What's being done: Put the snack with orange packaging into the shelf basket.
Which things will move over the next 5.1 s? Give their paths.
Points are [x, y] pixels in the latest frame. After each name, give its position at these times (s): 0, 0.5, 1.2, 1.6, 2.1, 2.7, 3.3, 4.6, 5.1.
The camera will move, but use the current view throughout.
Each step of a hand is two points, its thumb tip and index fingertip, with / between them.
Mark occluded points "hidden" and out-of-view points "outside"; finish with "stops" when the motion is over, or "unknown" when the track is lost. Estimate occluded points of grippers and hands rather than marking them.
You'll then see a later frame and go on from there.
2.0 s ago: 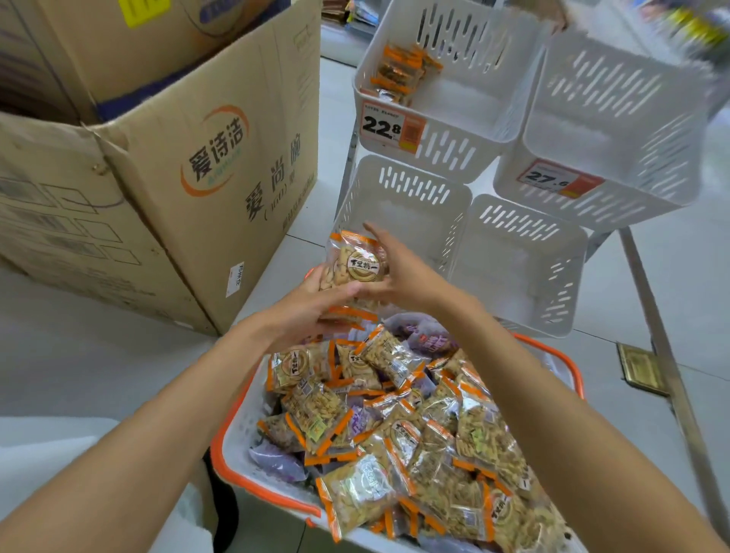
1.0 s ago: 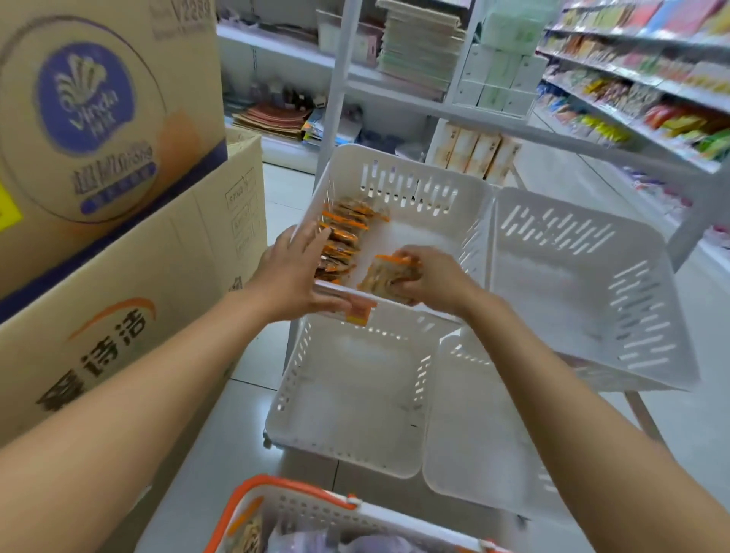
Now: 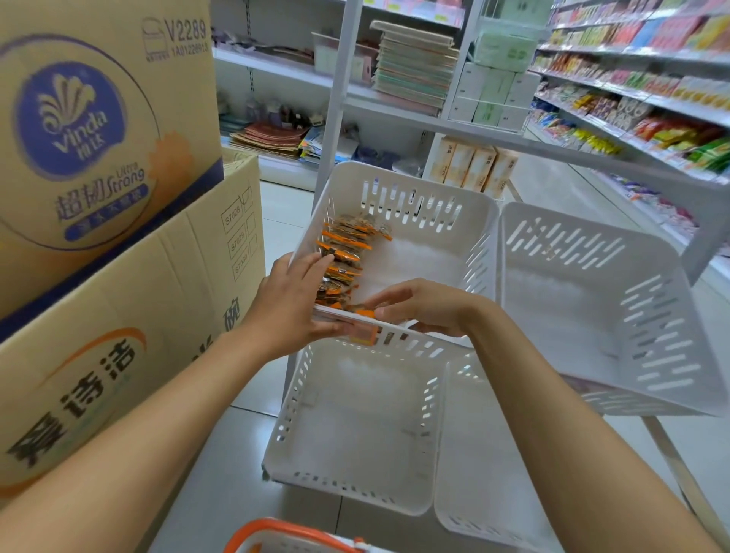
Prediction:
bunch of orange-edged snack packets: [360, 311] [377, 311] stops
left hand: [354, 326]/[329, 249] [359, 330]/[340, 263] outside outside outside outside outside outside outside
right hand: [374, 314]/[363, 309] [391, 293]/[389, 276] outside outside outside outside outside outside outside/[423, 552]

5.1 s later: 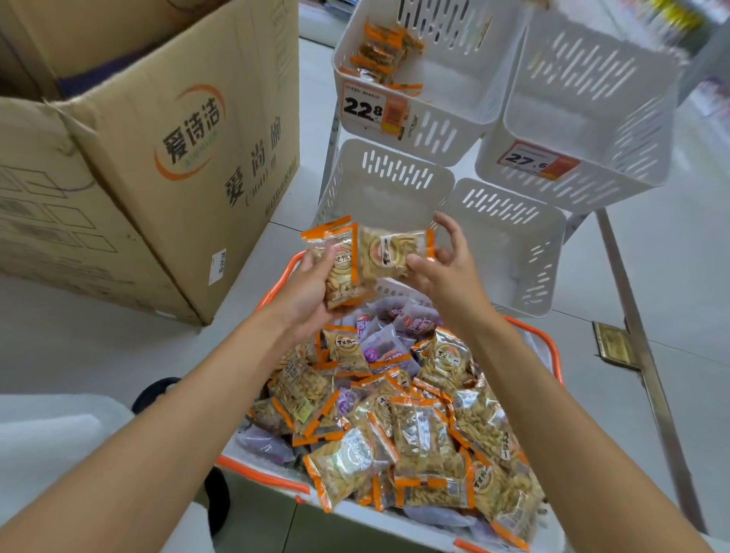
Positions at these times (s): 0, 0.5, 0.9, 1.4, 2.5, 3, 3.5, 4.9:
bunch of orange-edged snack packets: [348, 262] [383, 148] [453, 12] [404, 96] [400, 100] [397, 99] [403, 83] [403, 83]
left hand: [334, 249]/[337, 250] [374, 135]/[394, 144] outside/[444, 4] [385, 54]/[371, 26] [385, 60]/[373, 34] [383, 53]/[373, 35] [376, 108]/[365, 84] [262, 279]/[260, 284]
right hand: [408, 260]/[424, 225] [401, 158]/[400, 141] [445, 34]/[441, 18] [411, 83]/[398, 93] [407, 101]/[418, 88] [395, 104]/[403, 82] [418, 120]/[421, 93] [301, 320]/[309, 295]

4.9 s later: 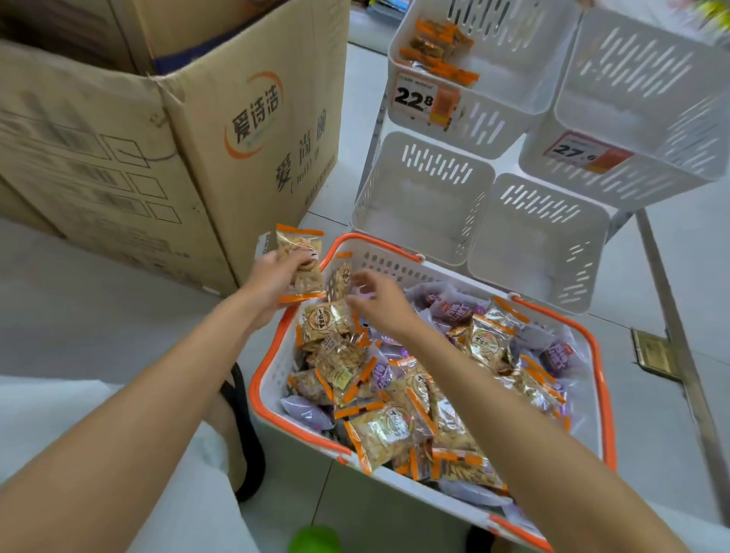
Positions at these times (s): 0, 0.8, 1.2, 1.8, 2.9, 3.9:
bunch of orange-edged snack packets: [298, 263] [297, 270] [317, 269] [385, 247] [474, 37] [462, 57]
left hand: [313, 253]/[310, 259] [308, 266]/[295, 254] [322, 256]/[316, 253] [386, 228]/[394, 249] [444, 70]/[432, 14] [442, 61]/[429, 13]
right hand: [345, 296]/[352, 274] [322, 357]/[327, 339] [384, 254]/[385, 244] [405, 254]/[425, 253] [470, 60]/[472, 43] [449, 61]/[463, 53]

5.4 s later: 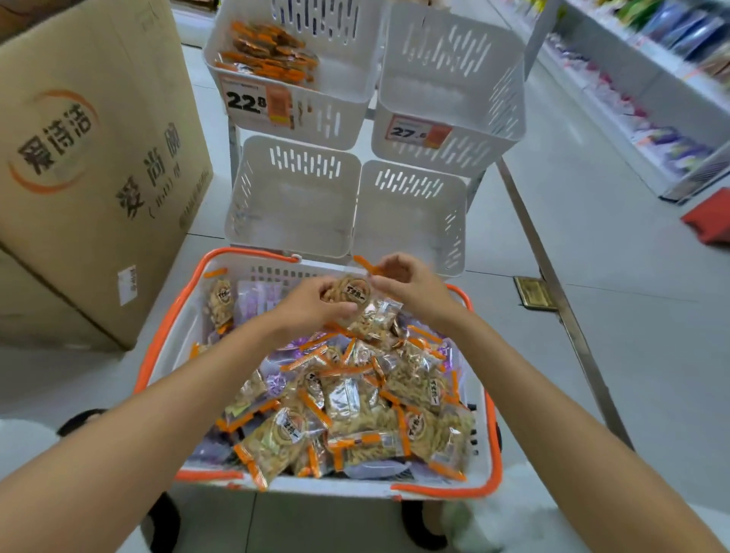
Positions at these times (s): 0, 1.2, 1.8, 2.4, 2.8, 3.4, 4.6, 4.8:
bunch of orange-edged snack packets: [351, 294] [299, 293] [318, 249] [320, 2] [302, 36] [289, 36] [293, 19] [293, 19]
bunch of orange-edged snack packets: hidden hidden hidden hidden hidden hidden [365, 351] [349, 303]
left hand: [356, 308]/[358, 292] [302, 288]/[304, 289] [340, 265]/[322, 251] [299, 52]/[285, 11] [259, 30]/outside [254, 24]/outside [296, 313]/[293, 296] [334, 324]/[323, 292]
right hand: [370, 283]/[374, 273] [365, 333]/[372, 324] [320, 246]/[328, 230] [313, 21]/outside [296, 55]/[302, 30] [277, 41]/[290, 25] [363, 356]/[374, 352] [351, 297]/[357, 295]

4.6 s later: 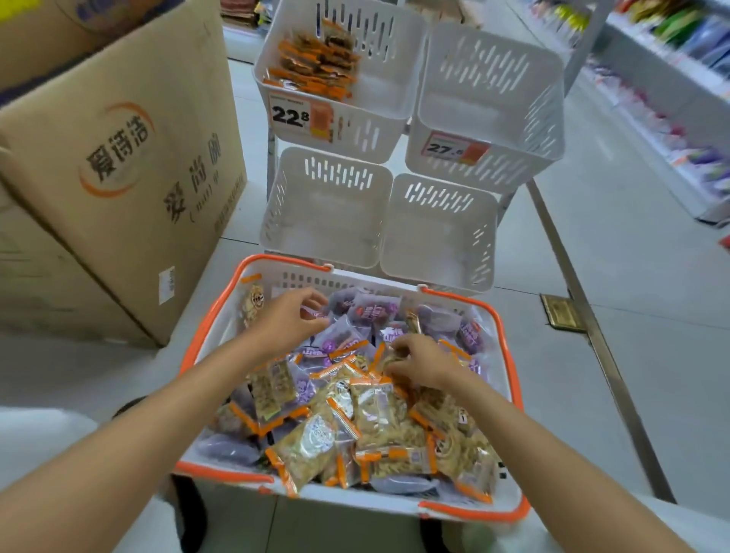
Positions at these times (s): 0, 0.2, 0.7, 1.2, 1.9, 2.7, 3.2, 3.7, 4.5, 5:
bunch of orange-edged snack packets: [394, 363] [382, 314] [316, 319] [309, 311] [344, 309] [393, 41] [362, 111] [351, 117] [363, 106] [363, 106]
bunch of orange-edged snack packets: hidden hidden hidden hidden hidden hidden hidden hidden [416, 317] [349, 312]
left hand: [330, 321]/[327, 304] [368, 335]/[357, 302] [328, 339]/[322, 321] [310, 320]/[303, 307] [341, 293]/[339, 286] [349, 96]/[345, 47] [339, 105]/[335, 83] [341, 101]/[333, 86] [347, 296]/[341, 278] [348, 326]/[342, 305]
right hand: [391, 368]/[403, 365] [385, 309]/[391, 307] [389, 357]/[395, 344] [343, 362]/[352, 351] [344, 300]/[352, 282] [391, 62]/[388, 47] [361, 113]/[354, 115] [348, 122]/[348, 125] [406, 334]/[404, 318] [395, 324]/[375, 304]

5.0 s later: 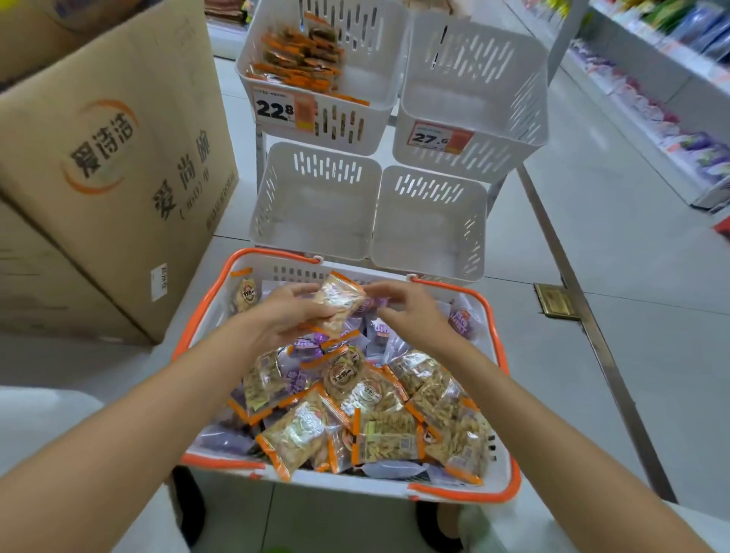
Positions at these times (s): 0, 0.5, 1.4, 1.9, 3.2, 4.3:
bunch of orange-edged snack packets: [338, 302] [268, 309] [299, 296] [311, 171] [331, 63] [339, 94]
left hand: [336, 315]/[332, 296] [290, 333]/[281, 313] [293, 283]/[285, 275] [335, 217]/[336, 189] [325, 108]/[317, 66] [258, 315]/[251, 308]
right hand: [383, 313]/[363, 294] [342, 356]/[346, 354] [329, 278]/[331, 274] [317, 176]/[324, 137] [345, 85]/[347, 66] [294, 347]/[277, 312]

